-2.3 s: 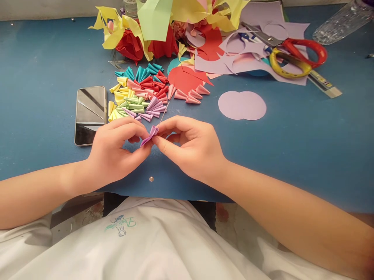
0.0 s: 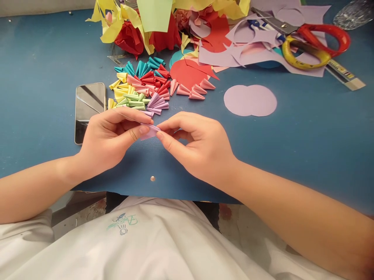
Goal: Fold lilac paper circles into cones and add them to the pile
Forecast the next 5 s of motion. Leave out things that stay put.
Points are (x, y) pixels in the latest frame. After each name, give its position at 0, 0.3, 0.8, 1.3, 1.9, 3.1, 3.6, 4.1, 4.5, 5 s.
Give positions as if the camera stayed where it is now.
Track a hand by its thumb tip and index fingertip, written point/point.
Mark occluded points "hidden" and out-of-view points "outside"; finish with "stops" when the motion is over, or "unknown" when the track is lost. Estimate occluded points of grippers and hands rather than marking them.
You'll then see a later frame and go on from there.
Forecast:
lilac paper cone: (150, 132) (148, 132) (149, 132) (153, 129) (156, 142) (150, 130) (149, 129) (149, 130) (148, 131) (145, 130)
long metal needle: (134, 119) (127, 117) (135, 121) hidden hidden (176, 117) (177, 117) (179, 118) (177, 116) (179, 114)
left hand: (152, 130)/(153, 122) (150, 129)/(150, 121) (153, 132)/(151, 123) (155, 137)/(156, 120) (157, 143)/(155, 139) (157, 142)/(149, 132) (160, 146)/(146, 133) (163, 148)/(148, 133) (167, 150)/(151, 139) (164, 145)/(150, 144)
right hand: (159, 135)/(155, 138) (159, 135)/(158, 139) (159, 136)/(157, 143) (161, 134)/(152, 136) (161, 135)/(157, 141) (154, 129)/(166, 128) (151, 143)/(158, 133) (159, 135)/(158, 144) (152, 138)/(157, 143) (150, 141)/(154, 137)

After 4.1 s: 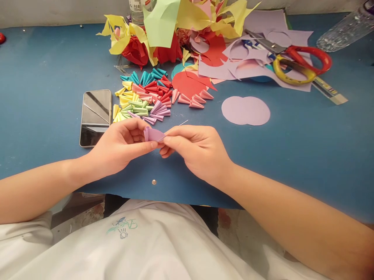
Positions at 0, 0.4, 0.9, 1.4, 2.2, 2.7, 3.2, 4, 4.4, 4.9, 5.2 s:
lilac paper cone: (154, 135) (152, 136) (150, 135) (151, 135) (150, 142) (149, 147) (146, 143) (148, 140) (148, 144) (149, 140) (151, 138)
long metal needle: (181, 124) (179, 123) (182, 121) (182, 119) (170, 142) (184, 148) (178, 138) (170, 137) (166, 139) (166, 138) hidden
left hand: (166, 153)/(152, 138) (170, 155)/(154, 143) (168, 149)/(153, 148) (170, 153)/(156, 149) (163, 153)/(155, 158) (158, 154)/(158, 157) (155, 149)/(157, 153) (157, 147)/(155, 154) (156, 150)/(151, 156) (160, 149)/(155, 155) (158, 146)/(155, 147)
right hand: (163, 140)/(161, 148) (156, 143)/(160, 147) (154, 145)/(158, 142) (156, 142)/(159, 145) (155, 154)/(160, 157) (156, 155)/(164, 161) (154, 152)/(154, 150) (157, 147)/(157, 148) (154, 148)/(161, 150) (158, 147)/(153, 145) (159, 143)/(157, 144)

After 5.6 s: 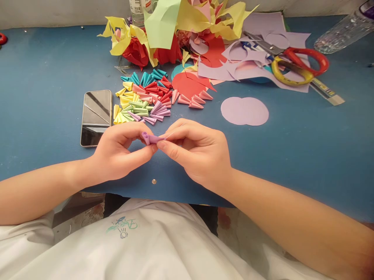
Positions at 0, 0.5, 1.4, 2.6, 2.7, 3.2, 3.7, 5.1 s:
lilac paper cone: (151, 139) (152, 142) (152, 144) (159, 140) stops
long metal needle: hidden hidden hidden (180, 137) (181, 137) (180, 134) (170, 134) (169, 136)
left hand: (162, 148)/(155, 152) (159, 150)/(154, 153) (153, 153)/(155, 155) (158, 150)/(156, 146) (157, 150)/(158, 147) (159, 150)/(156, 152) (158, 147)/(161, 141) (155, 143)/(155, 140)

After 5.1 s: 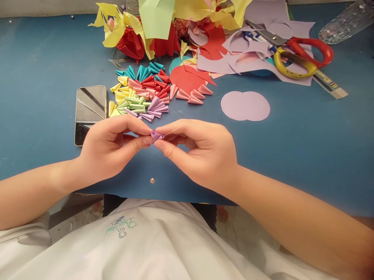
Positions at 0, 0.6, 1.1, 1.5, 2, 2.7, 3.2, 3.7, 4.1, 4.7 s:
lilac paper cone: (155, 137) (159, 137) (156, 134) (154, 133) (157, 133) (159, 138) (159, 135) (164, 142) (160, 151) (158, 153)
left hand: (153, 142)/(152, 139) (159, 148)/(162, 134) (157, 147)/(151, 143) (156, 144)/(143, 149) (159, 147)/(146, 150) (157, 146)/(155, 145) (160, 145)/(157, 145) (158, 153)/(163, 149) (157, 159)/(162, 155) (158, 159)/(159, 159)
right hand: (157, 143)/(153, 142) (163, 140)/(163, 141) (150, 142)/(159, 138) (148, 144)/(157, 139) (157, 139)/(158, 143) (159, 146)/(172, 140) (159, 143)/(168, 151) (151, 153)/(169, 148) (153, 156)/(159, 156) (158, 156)/(160, 162)

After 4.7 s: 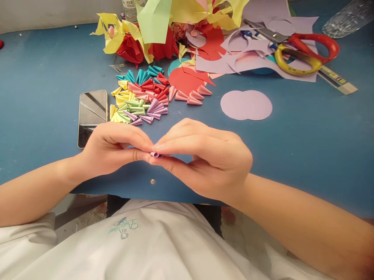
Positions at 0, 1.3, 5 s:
lilac paper cone: (155, 154) (146, 125) (140, 123)
long metal needle: hidden (177, 128) (175, 119)
lilac paper circle: (256, 105) (256, 105) (159, 143)
left hand: (156, 160)/(157, 160) (144, 129)/(140, 134) unknown
right hand: (155, 156)/(156, 163) (173, 111)/(177, 110) (170, 149)/(166, 153)

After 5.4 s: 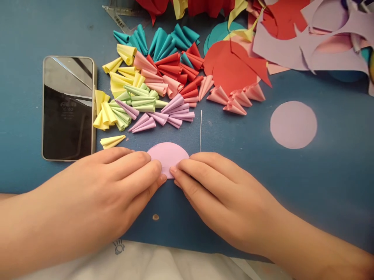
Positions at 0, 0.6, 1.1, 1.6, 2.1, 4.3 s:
lilac paper circle: (168, 160) (168, 160) (167, 159) (168, 159) (167, 160) (164, 175)
right hand: (184, 176)/(176, 179) (177, 193)/(166, 175) (175, 196)/(169, 184) (175, 201)/(167, 188) (177, 203)/(173, 185) (171, 191)/(163, 181)

